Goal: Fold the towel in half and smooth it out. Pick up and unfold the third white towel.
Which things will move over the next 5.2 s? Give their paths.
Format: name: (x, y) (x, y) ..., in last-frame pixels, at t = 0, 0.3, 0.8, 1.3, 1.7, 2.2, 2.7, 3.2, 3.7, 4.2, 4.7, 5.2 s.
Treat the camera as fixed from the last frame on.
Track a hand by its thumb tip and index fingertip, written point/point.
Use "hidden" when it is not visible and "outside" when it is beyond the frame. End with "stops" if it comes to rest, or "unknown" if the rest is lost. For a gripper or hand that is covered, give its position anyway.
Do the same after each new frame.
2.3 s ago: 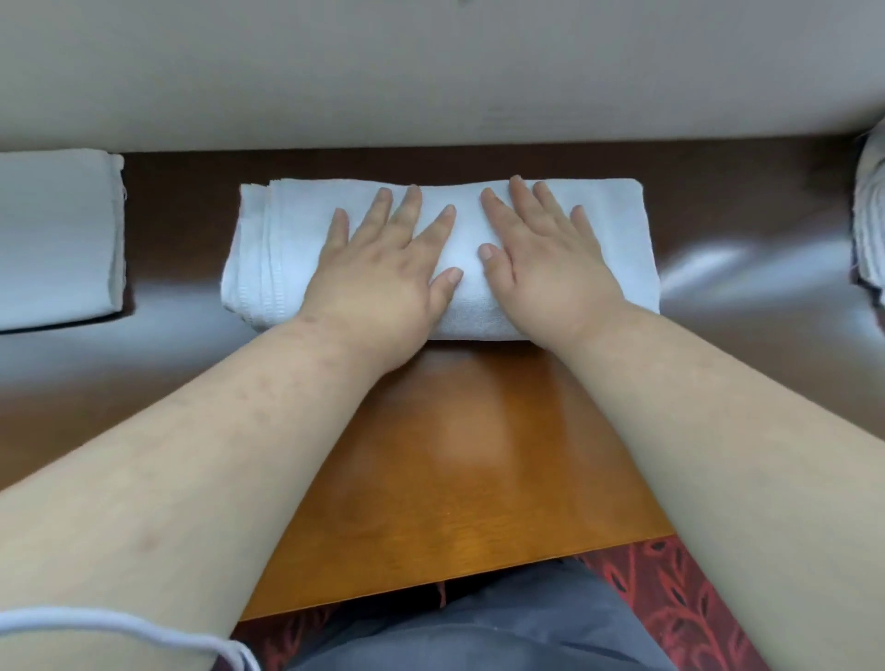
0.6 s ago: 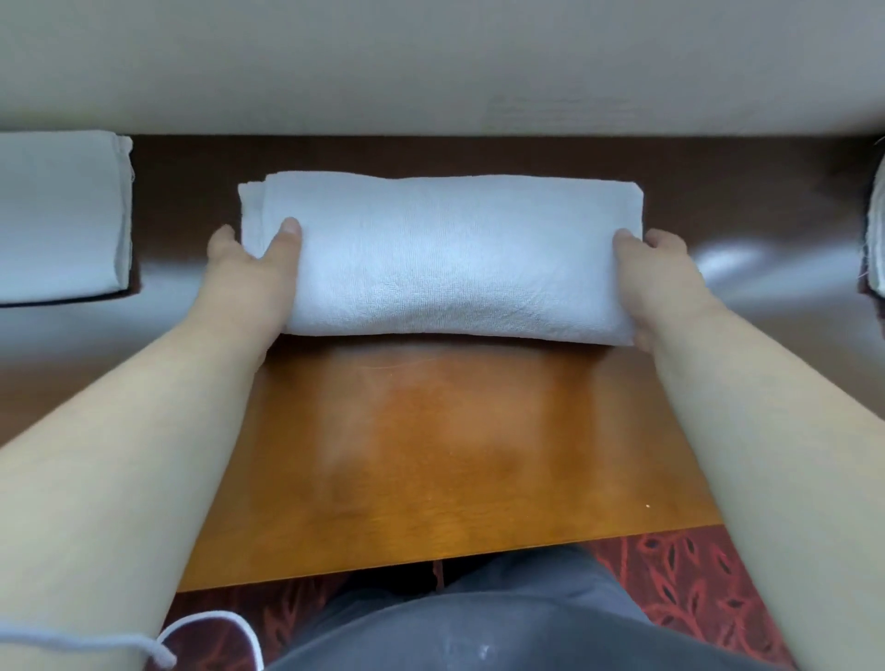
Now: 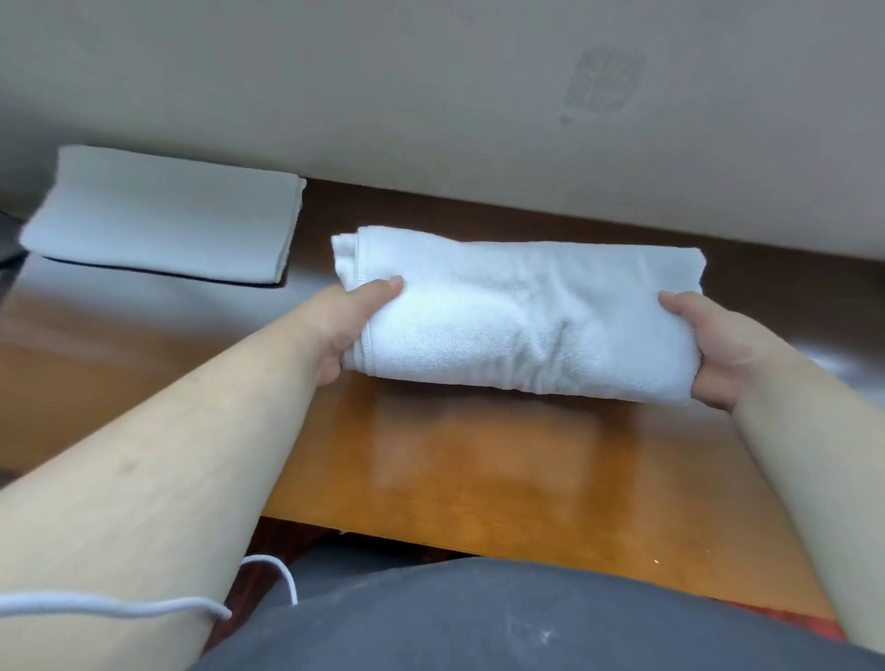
white folded towel: (523, 318) (403, 330) (123, 348) (51, 224) (51, 161) (115, 190) (125, 178) (119, 181) (83, 176) stops
left hand: (400, 279)/(395, 297) (253, 274)/(264, 291) outside outside outside/(1, 133) (37, 148)/(55, 169) (35, 135)/(62, 154) (48, 139)/(71, 157) (108, 175)/(129, 136) (118, 183)/(122, 138) (185, 191)/(221, 143) outside/(869, 617)
right hand: (656, 298)/(639, 301) (595, 265)/(565, 294) (357, 285)/(365, 303) (263, 188)/(266, 208) (230, 146)/(239, 179) (271, 187)/(298, 211) (303, 171)/(320, 193) (304, 171)/(314, 201) (203, 181)/(231, 143) (217, 203)/(286, 167) (312, 233)/(405, 207) outside

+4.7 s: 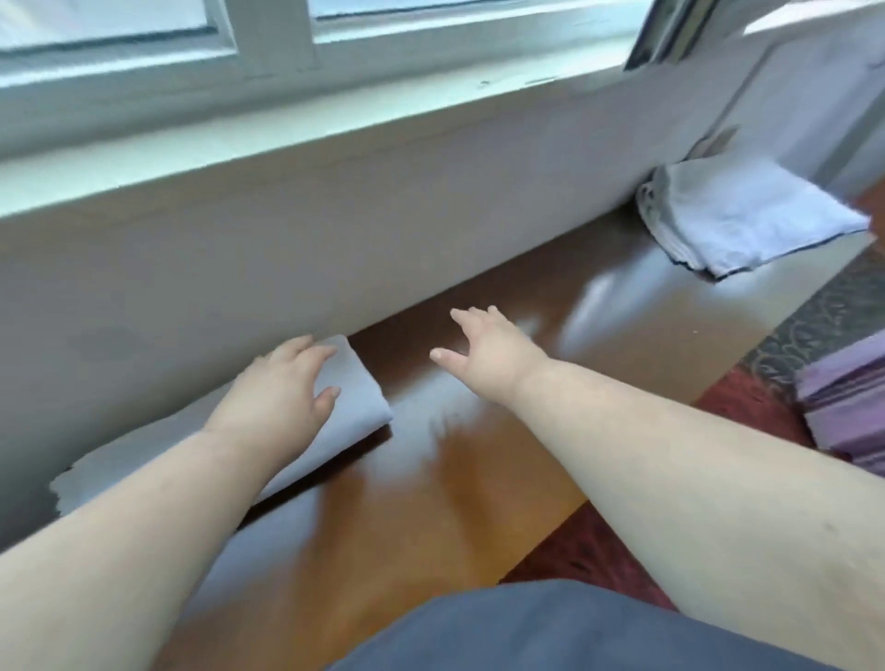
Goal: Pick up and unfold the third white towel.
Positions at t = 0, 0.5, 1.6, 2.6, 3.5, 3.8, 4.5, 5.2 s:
white frayed towel: (747, 208) (747, 208) (747, 208) (747, 208) (747, 208) (747, 211) (798, 177) outside
left hand: (333, 382)/(328, 342) (773, 328)/(755, 285) outside (793, 191)/(764, 169) (714, 173)/(697, 159) (707, 170)/(691, 165) (740, 144)/(741, 141) (857, 74)/(849, 74)
right hand: (434, 347)/(457, 307) outside outside (848, 181)/(839, 156) (740, 163)/(726, 154) (738, 161)/(728, 160) (811, 132)/(816, 132) outside

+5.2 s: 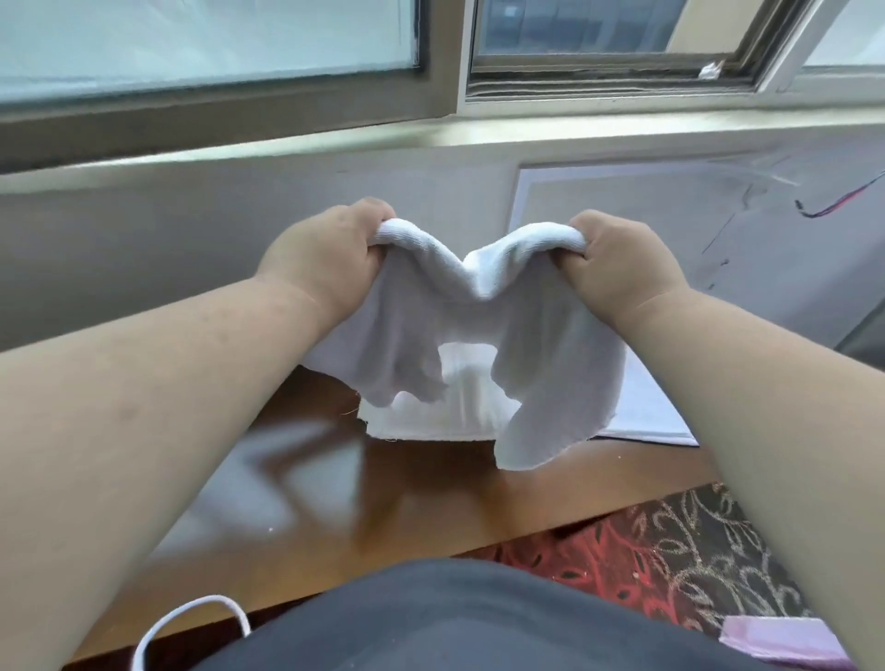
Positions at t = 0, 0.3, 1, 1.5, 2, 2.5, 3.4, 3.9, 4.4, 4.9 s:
white frayed towel: (473, 315) (383, 356) outside outside outside (44, 504) (144, 478) (180, 500) (38, 520) (50, 502)
left hand: (378, 231)/(389, 229) (237, 240)/(247, 231) outside outside outside (38, 457)/(95, 383) (212, 364)/(219, 362) (203, 459)/(232, 426) outside outside
right hand: (559, 244)/(573, 254) (462, 236)/(480, 250) (18, 378)/(90, 380) outside outside (119, 440)/(133, 439) (228, 505)/(249, 511) (271, 511)/(309, 460) (63, 509)/(57, 464) outside

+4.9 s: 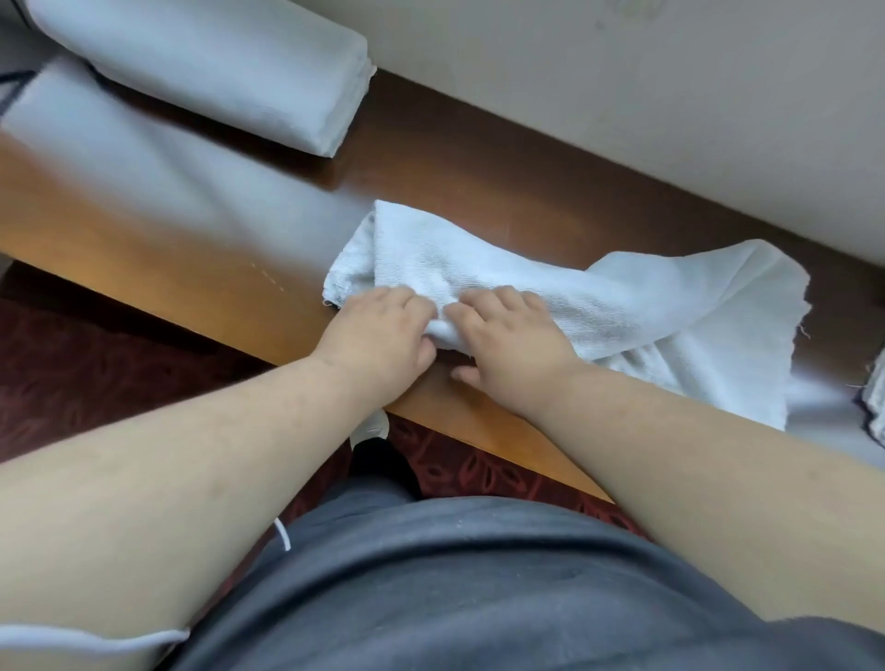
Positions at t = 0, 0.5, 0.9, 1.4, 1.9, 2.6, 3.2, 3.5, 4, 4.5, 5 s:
white frayed towel: (581, 315) (550, 293) (524, 307) (549, 303) (563, 286) (519, 306) (511, 295) (511, 295) (539, 297) (557, 293) (566, 305)
left hand: (428, 328)/(428, 308) (399, 254)/(379, 239) (363, 267)/(341, 238) (352, 278)/(328, 291) (347, 278)/(326, 304) (277, 276)/(256, 281) (401, 320)/(407, 283) (539, 290)/(551, 263) (732, 352)/(721, 309) (750, 374)/(769, 354) (502, 267)/(493, 224)
right hand: (459, 371)/(457, 314) (500, 111)/(503, 120) (469, 135)/(461, 97) (430, 138)/(421, 130) (431, 106)/(422, 102) (397, 102)/(387, 76) (586, 371)/(614, 329) (672, 433)/(713, 422) (709, 479)/(717, 485) (768, 490)/(836, 469) (551, 345)/(585, 299)

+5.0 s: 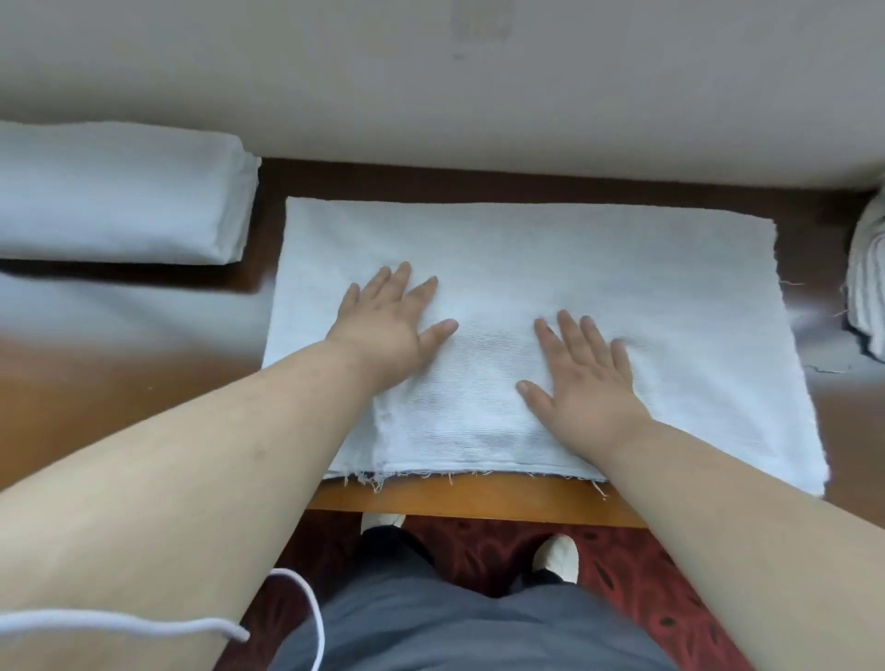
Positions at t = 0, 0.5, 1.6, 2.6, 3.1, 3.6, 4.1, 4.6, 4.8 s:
white frayed towel: (526, 332) (530, 333) (501, 321) (494, 347) (495, 329) (504, 319) (480, 375) (501, 342) (495, 333)
left hand: (446, 318)/(424, 274) (323, 211)/(283, 205) (255, 400)/(248, 401) (425, 375)/(419, 321) unknown
right hand: (525, 378)/(542, 318) (450, 370)/(471, 311) (340, 478)/(323, 390) (367, 240)/(354, 257) (320, 383)/(346, 414) (308, 503)/(307, 415) (303, 281)/(282, 271) (276, 206)/(274, 207) (275, 196)/(277, 196)

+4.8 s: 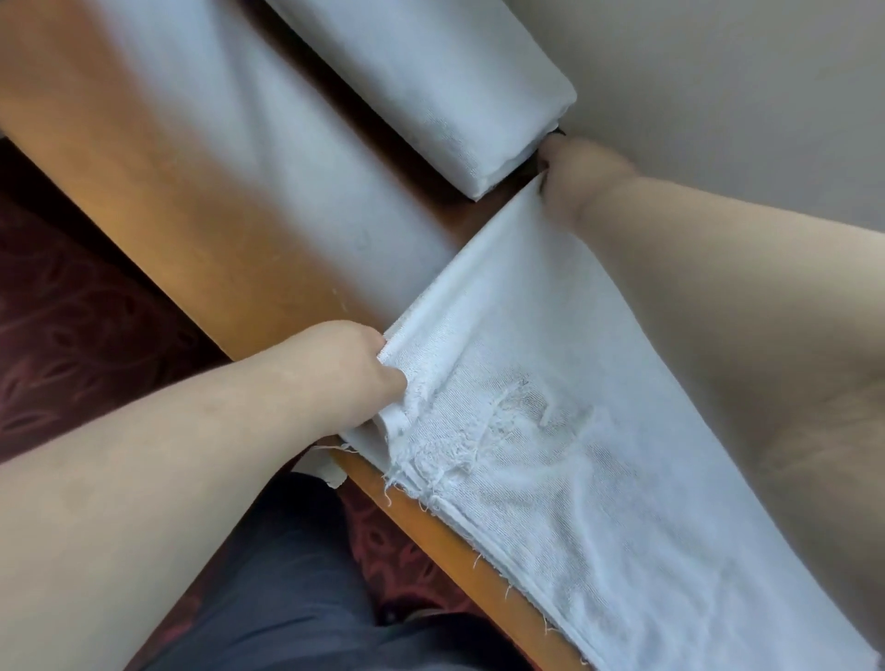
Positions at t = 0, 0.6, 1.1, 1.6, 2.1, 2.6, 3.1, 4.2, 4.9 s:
white frayed towel: (622, 457) (588, 452) (574, 411) (574, 411) (574, 411) (613, 424) (599, 491) (515, 380) (544, 381)
left hand: (389, 372)/(370, 385) (364, 360)/(342, 325) (474, 417)/(509, 346) (653, 530)/(666, 472) (825, 636)/(841, 572) outside/(874, 584) outside (529, 217)/(518, 187) (594, 472)/(588, 402)
right hand: (555, 173)/(548, 172) (550, 150)/(559, 155) (670, 427)/(710, 405) outside outside outside outside (362, 393)/(403, 348) (670, 479)/(670, 439)

